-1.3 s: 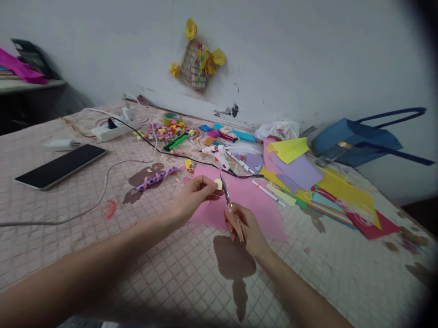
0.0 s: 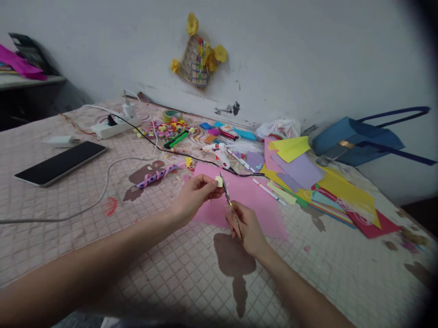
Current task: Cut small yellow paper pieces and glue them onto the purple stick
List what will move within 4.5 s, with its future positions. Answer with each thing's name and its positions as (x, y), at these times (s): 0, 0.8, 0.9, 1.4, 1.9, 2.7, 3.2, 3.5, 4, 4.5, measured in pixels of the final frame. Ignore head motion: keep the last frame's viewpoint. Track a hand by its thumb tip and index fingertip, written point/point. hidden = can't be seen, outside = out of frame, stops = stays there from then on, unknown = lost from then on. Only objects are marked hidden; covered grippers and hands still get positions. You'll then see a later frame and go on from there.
gold-handled scissors: (231, 204) (239, 195) (240, 195) (244, 193) (241, 195) (233, 206) stops
small pale yellow paper piece: (219, 181) (224, 194) (225, 196) (228, 204) (224, 194) (218, 184) stops
left hand: (220, 184)/(216, 186) (227, 204)/(233, 209) (228, 203)/(235, 204) (230, 206)/(224, 207) (227, 195)/(222, 199) (220, 184)/(214, 189) (221, 184)/(215, 189) (220, 183)/(215, 187) (219, 180)/(216, 185) (219, 179)/(215, 185)
right hand: (224, 207)/(229, 220) (233, 203)/(238, 212) (233, 205)/(240, 212) (232, 202)/(232, 207) (237, 197)/(232, 211) (227, 210)/(235, 222) (227, 209)/(234, 221) (228, 209)/(234, 221) (226, 209)/(234, 222) (226, 207)/(227, 222)

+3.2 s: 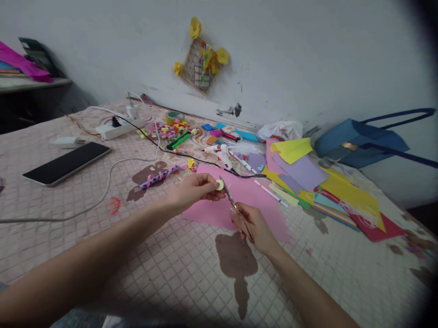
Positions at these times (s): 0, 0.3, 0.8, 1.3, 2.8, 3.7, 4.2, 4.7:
gold-handled scissors: (235, 207) (235, 207) (234, 207) (233, 206) (232, 207) (232, 206) (246, 195) (241, 201)
small pale yellow paper piece: (220, 184) (220, 183) (219, 183) (219, 181) (220, 182) (220, 183) (226, 197) (226, 211)
left hand: (223, 185)/(217, 190) (222, 184)/(218, 188) (221, 181)/(218, 186) (221, 180)/(217, 186) (221, 183)/(218, 187) (222, 183)/(218, 187) (230, 196)/(224, 200) (231, 208)/(227, 210)
right hand: (229, 210)/(236, 222) (230, 210)/(236, 223) (228, 210)/(236, 223) (228, 208)/(229, 223) (226, 208)/(229, 222) (226, 209)/(229, 223) (236, 201)/(235, 208) (232, 210)/(233, 212)

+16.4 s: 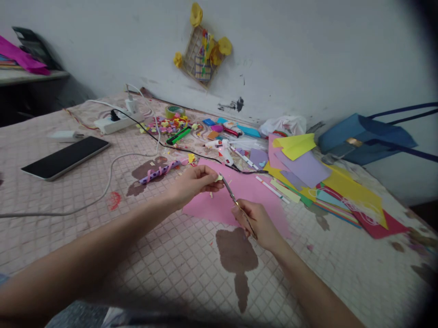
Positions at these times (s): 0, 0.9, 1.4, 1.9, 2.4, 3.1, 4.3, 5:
gold-handled scissors: (237, 204) (239, 204) (240, 205) (240, 205) (240, 204) (245, 192) (244, 194) (234, 201)
small pale yellow paper piece: (219, 179) (218, 181) (218, 182) (217, 183) (217, 182) (230, 202) (231, 204) (222, 179)
left hand: (221, 176)/(217, 180) (220, 179)/(215, 181) (219, 180)/(214, 182) (219, 180)/(214, 182) (219, 180)/(214, 182) (231, 201)/(226, 204) (233, 204)/(226, 205) (224, 181)/(219, 184)
right hand: (231, 206)/(241, 221) (234, 207)/(241, 222) (234, 209)/(244, 223) (234, 208)/(244, 223) (234, 208)/(245, 222) (235, 202)/(237, 207) (235, 200)/(237, 208) (229, 205)/(234, 219)

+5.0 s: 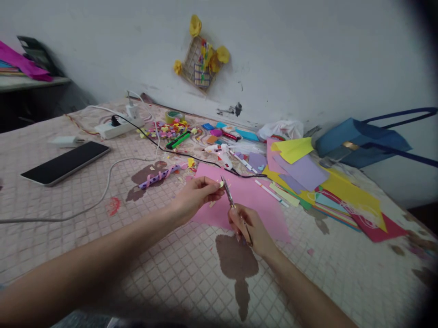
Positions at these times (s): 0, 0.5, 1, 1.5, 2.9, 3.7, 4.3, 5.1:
gold-handled scissors: (233, 206) (233, 207) (233, 207) (233, 207) (237, 208) (251, 196) stops
small pale yellow paper piece: (222, 184) (221, 183) (220, 183) (221, 184) (220, 183) (219, 195) (218, 203) (216, 191)
left hand: (224, 186)/(218, 189) (222, 185)/(218, 189) (222, 185)/(217, 189) (222, 185)/(217, 188) (222, 182)/(216, 187) (206, 184)/(204, 185) (220, 201)/(218, 204) (218, 189)/(215, 192)
right hand: (229, 210)/(234, 223) (227, 211)/(234, 224) (228, 210)/(234, 224) (228, 211)/(234, 224) (231, 212)/(238, 226) (252, 203)/(256, 204) (231, 205)/(228, 205) (219, 195)/(220, 199)

